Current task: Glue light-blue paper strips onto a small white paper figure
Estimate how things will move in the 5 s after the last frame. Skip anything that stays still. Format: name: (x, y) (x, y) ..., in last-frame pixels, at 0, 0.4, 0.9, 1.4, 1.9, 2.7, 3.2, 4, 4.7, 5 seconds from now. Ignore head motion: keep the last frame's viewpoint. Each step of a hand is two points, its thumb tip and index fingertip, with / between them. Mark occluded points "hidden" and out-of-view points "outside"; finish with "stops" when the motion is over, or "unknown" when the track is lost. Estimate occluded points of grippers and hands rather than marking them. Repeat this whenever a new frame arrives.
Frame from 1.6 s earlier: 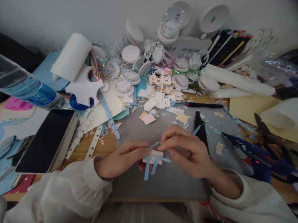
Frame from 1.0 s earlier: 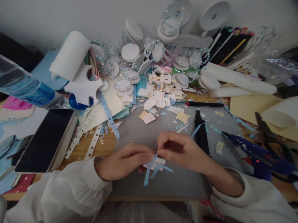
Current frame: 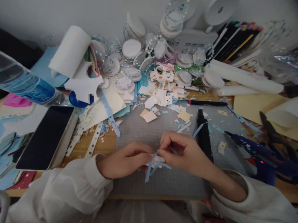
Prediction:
small white paper figure with blue strips: (156, 162) (156, 163) (156, 162) (156, 162) (157, 162) (157, 162) (156, 159) (152, 155) stops
short light-blue paper strip: (155, 155) (159, 151) (157, 153) (157, 153) (157, 154) (156, 155) (173, 125) (151, 142) (133, 109) (124, 114)
left hand: (156, 158)/(150, 170) (157, 155)/(150, 169) (157, 155)/(153, 170) (157, 155)/(151, 169) (158, 158)/(151, 174) (159, 157)/(158, 171) (159, 162)/(162, 156) (155, 147)/(154, 145) (132, 116)/(136, 113) (128, 115)/(130, 107)
right hand: (157, 152)/(165, 155) (157, 156)/(160, 153) (162, 155)/(160, 155) (159, 159)/(160, 152) (160, 161)/(161, 152) (160, 150)/(162, 151) (177, 122)/(172, 117) (165, 142)/(155, 139) (197, 136)/(192, 128) (198, 130)/(192, 131)

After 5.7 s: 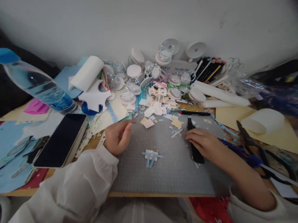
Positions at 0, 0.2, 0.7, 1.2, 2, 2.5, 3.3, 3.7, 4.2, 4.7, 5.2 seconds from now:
long light-blue paper strip: hidden hidden (191, 139) (180, 139) (158, 139) (154, 141) (161, 137) (165, 135) (157, 139) (161, 135) (164, 132)
left hand: (131, 126)/(137, 123) (134, 130)/(139, 129) (141, 134)/(146, 130) (151, 143)/(153, 135) (148, 137)/(152, 140) (151, 142)/(154, 140) (141, 124)/(143, 125) (140, 125)/(143, 124) (154, 142)/(155, 142) (152, 150)/(153, 145) (152, 152)/(152, 150)
right hand: (191, 139)/(184, 141) (189, 138)/(185, 140) (193, 143)/(192, 141) (170, 136)/(169, 139) (166, 132)/(162, 129) (156, 142)/(156, 145) (158, 144)/(155, 145) (165, 131)/(166, 131) (160, 135)/(161, 135) (165, 129)/(166, 129) (168, 126)/(168, 129)

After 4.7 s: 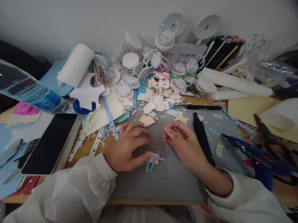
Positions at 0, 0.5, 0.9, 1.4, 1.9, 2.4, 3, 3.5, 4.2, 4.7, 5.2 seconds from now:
small white paper figure with blue strips: (153, 159) (155, 154) (156, 155) (155, 160) (154, 163) (154, 160) (153, 158) (152, 157) (152, 148) (151, 150) (152, 154)
long light-blue paper strip: (161, 138) (165, 134) (160, 151) (158, 150) (154, 154) (155, 153) (154, 154) (153, 150) (152, 143) (153, 144) (153, 147)
left hand: (152, 154)/(152, 147) (151, 156)/(151, 154) (153, 158)/(150, 155) (152, 159)/(156, 153) (149, 161)/(152, 157) (151, 156)/(151, 155) (149, 153)/(154, 154) (148, 152)/(149, 151) (150, 144)/(149, 147) (149, 144)/(149, 148) (150, 147)/(149, 152)
right hand: (166, 130)/(167, 129) (170, 126)/(171, 130) (163, 140)/(168, 137) (158, 150)/(165, 142) (157, 154)/(162, 149) (157, 153)/(158, 152) (156, 152)/(156, 148) (155, 153)/(155, 147) (156, 146)/(156, 140) (156, 149)/(156, 142) (154, 152)/(159, 155)

